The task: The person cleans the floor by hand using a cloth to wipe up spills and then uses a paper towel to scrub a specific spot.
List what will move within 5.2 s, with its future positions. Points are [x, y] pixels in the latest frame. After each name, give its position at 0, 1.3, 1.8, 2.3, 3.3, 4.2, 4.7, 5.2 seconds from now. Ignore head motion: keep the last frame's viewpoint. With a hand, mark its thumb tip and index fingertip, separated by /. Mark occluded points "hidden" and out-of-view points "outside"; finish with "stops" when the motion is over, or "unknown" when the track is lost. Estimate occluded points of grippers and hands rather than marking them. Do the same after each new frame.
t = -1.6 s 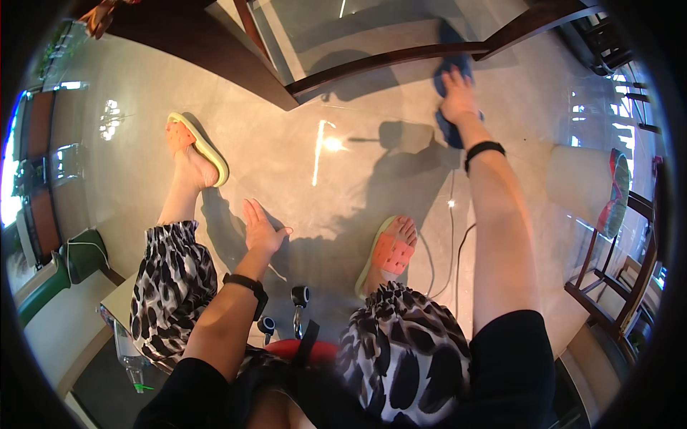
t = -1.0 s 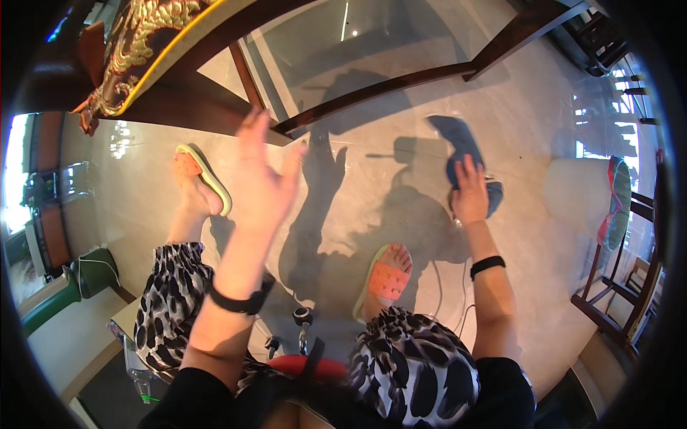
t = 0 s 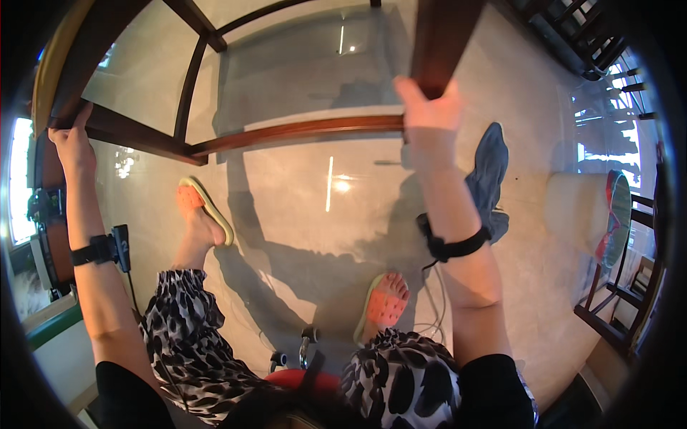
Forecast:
blue cleaning cloth: [488, 182] [488, 182] [488, 182] [488, 182] [277, 107] [288, 71] [308, 48] [439, 50]
wooden chair with embroidered brown cushion: [129, 64] [186, 113] [183, 44] [196, 69] stops
left hand: [87, 105]/[75, 100] [101, 163]/[93, 158] [106, 150]/[93, 148] [263, 157]/[252, 138] [341, 153]/[325, 147] [334, 148]/[325, 139] [333, 155]/[324, 146] [335, 148]/[328, 139]
right hand: [399, 82]/[421, 76] [312, 174]/[322, 159] [318, 126]/[325, 104] [455, 184]/[479, 153] [279, 130]/[256, 128] [292, 105]/[272, 92] [295, 53]/[287, 43] [429, 47]/[427, 34]

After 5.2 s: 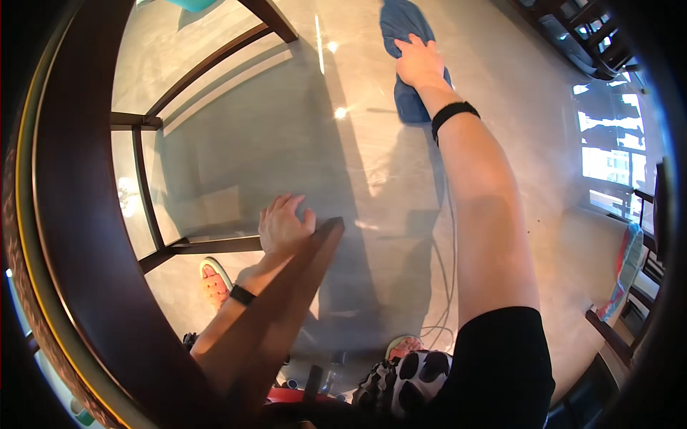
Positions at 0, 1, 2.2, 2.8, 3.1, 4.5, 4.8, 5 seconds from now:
blue cleaning cloth: [413, 59] [365, 38] [386, 74] [424, 157] [455, 205] [442, 215] [444, 217] [415, 261]
left hand: [306, 210]/[299, 197] [310, 214]/[302, 199] [309, 213]/[300, 197] [308, 201]/[299, 187] [299, 190]/[287, 174] [358, 378]/[349, 386] [361, 360]/[341, 362] [338, 307]/[324, 303]
right hand: [401, 58]/[397, 40] [344, 56]/[346, 38] [368, 85]/[353, 65] [426, 197]/[413, 173] [454, 197]/[451, 169] [431, 252]/[422, 226] [438, 250]/[429, 224] [425, 269]/[409, 250]

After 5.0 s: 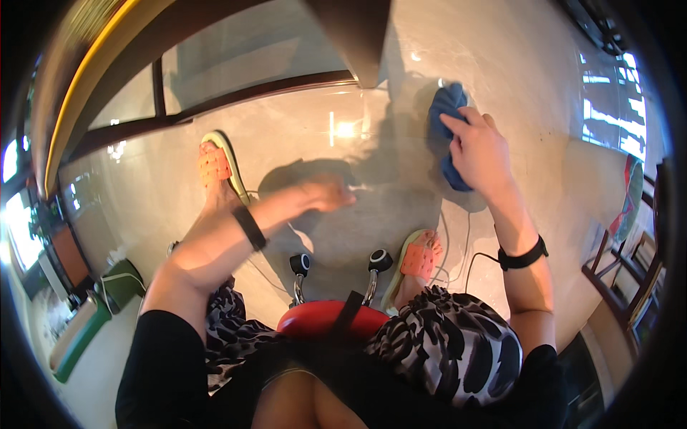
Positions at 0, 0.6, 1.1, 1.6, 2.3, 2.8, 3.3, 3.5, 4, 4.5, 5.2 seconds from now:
blue cleaning cloth: [449, 131] [296, 135] [476, 183] [527, 212] [522, 226] [387, 161] [244, 122] [252, 117] [396, 121] [369, 126] [412, 123]
left hand: [352, 199]/[335, 197] [231, 188]/[234, 189] [210, 205]/[212, 198] [180, 288]/[179, 276] [239, 302]/[241, 295] [257, 255]/[253, 248] [298, 199]/[282, 175] [292, 205]/[273, 179] [304, 207]/[291, 177] [305, 212]/[291, 179] [306, 221]/[295, 188]
right hand: [458, 140]/[443, 117] [313, 158]/[290, 138] [486, 174]/[481, 148] [539, 213]/[544, 188] [528, 215]/[527, 188] [385, 150]/[353, 121] [244, 126]/[221, 111] [259, 131]/[232, 114] [405, 142]/[380, 111] [382, 124]/[349, 99] [413, 132]/[396, 106]

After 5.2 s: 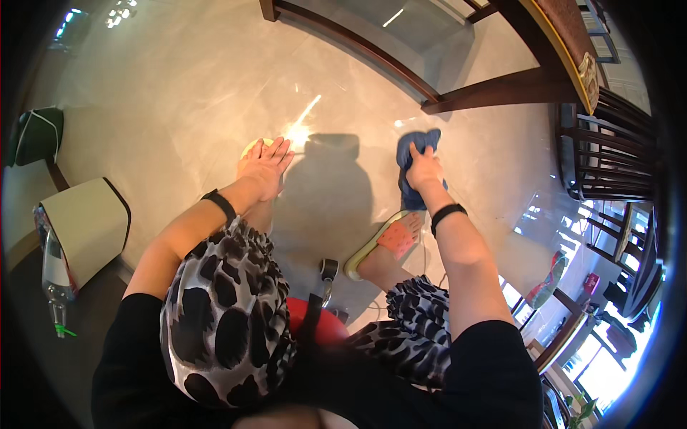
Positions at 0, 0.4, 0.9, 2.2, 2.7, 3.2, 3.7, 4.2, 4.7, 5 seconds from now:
blue cleaning cloth: [416, 163] [484, 174] [413, 183] [392, 167] [464, 155] [574, 244] [586, 285] [601, 328] [572, 360] [538, 402]
left hand: [281, 187]/[291, 152] [280, 186]/[291, 156] [268, 182]/[282, 148] [387, 159]/[401, 154] [471, 139]/[483, 120] [608, 242]/[610, 211] [618, 280]/[627, 243] [634, 329]/[645, 300] [609, 364]/[622, 337] [591, 403]/[599, 392]
right hand: [415, 170]/[412, 144] [488, 191]/[476, 176] [405, 216]/[397, 191] [445, 184]/[440, 178] [456, 221]/[474, 205] [589, 265]/[591, 228] [490, 325]/[487, 316] [425, 340]/[442, 333] [541, 397]/[574, 382] [560, 396]/[592, 378]

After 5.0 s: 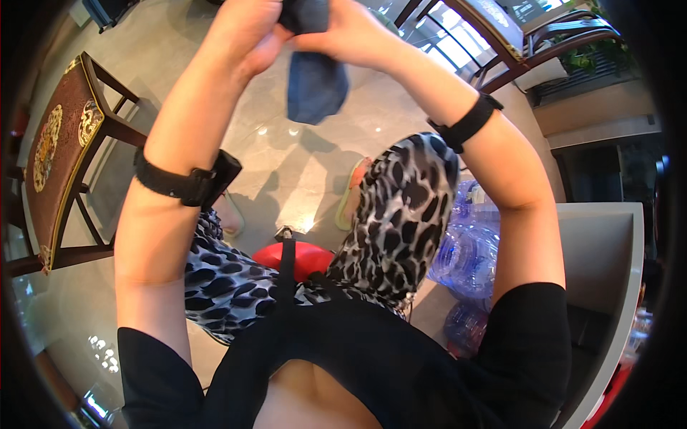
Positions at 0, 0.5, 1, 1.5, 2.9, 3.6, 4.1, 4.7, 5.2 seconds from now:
blue cleaning cloth: [315, 64] [435, 144] [409, 167] [349, 128] [349, 127] [334, 117] [364, 124] [276, 93] [391, 138]
left hand: outside [307, 109]/[296, 108] [295, 191]/[293, 163] [301, 179]/[301, 156] [328, 163]/[336, 143] [308, 184]/[305, 164] [291, 181]/[277, 166] [285, 197]/[264, 183] [288, 193]/[269, 179]
right hand: [294, 40]/outside [444, 138]/[448, 129] [399, 171]/[412, 162] [356, 135]/[363, 121] [357, 149]/[351, 134] [332, 137]/[328, 118] [370, 141]/[372, 124] [290, 89]/[286, 74] [399, 154]/[400, 133]

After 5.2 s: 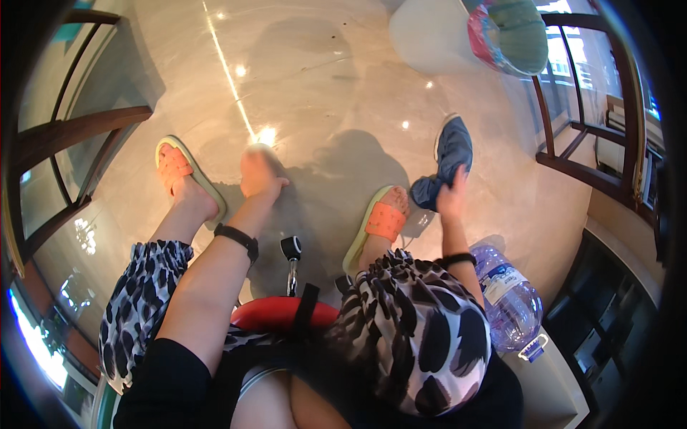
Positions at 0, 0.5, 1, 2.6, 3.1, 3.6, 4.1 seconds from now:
blue cleaning cloth: [448, 161] [330, 78] [489, 198] [423, 120] [480, 141] [379, 142] [376, 87]
white trash bin with blue and pink liner: [472, 35] [472, 35] [472, 35] outside outside [503, 67] [506, 237]
left hand: [284, 184]/[264, 156] [269, 189]/[250, 164] [271, 199]/[253, 178] [167, 7]/[173, 7] outside [474, 65]/[463, 55] [492, 233]/[482, 225]
right hand: [446, 185]/[462, 163] [343, 114]/[336, 85] [501, 215]/[506, 202] [424, 148]/[440, 138] [477, 141]/[494, 141] [327, 143]/[333, 110] [378, 174]/[389, 154]

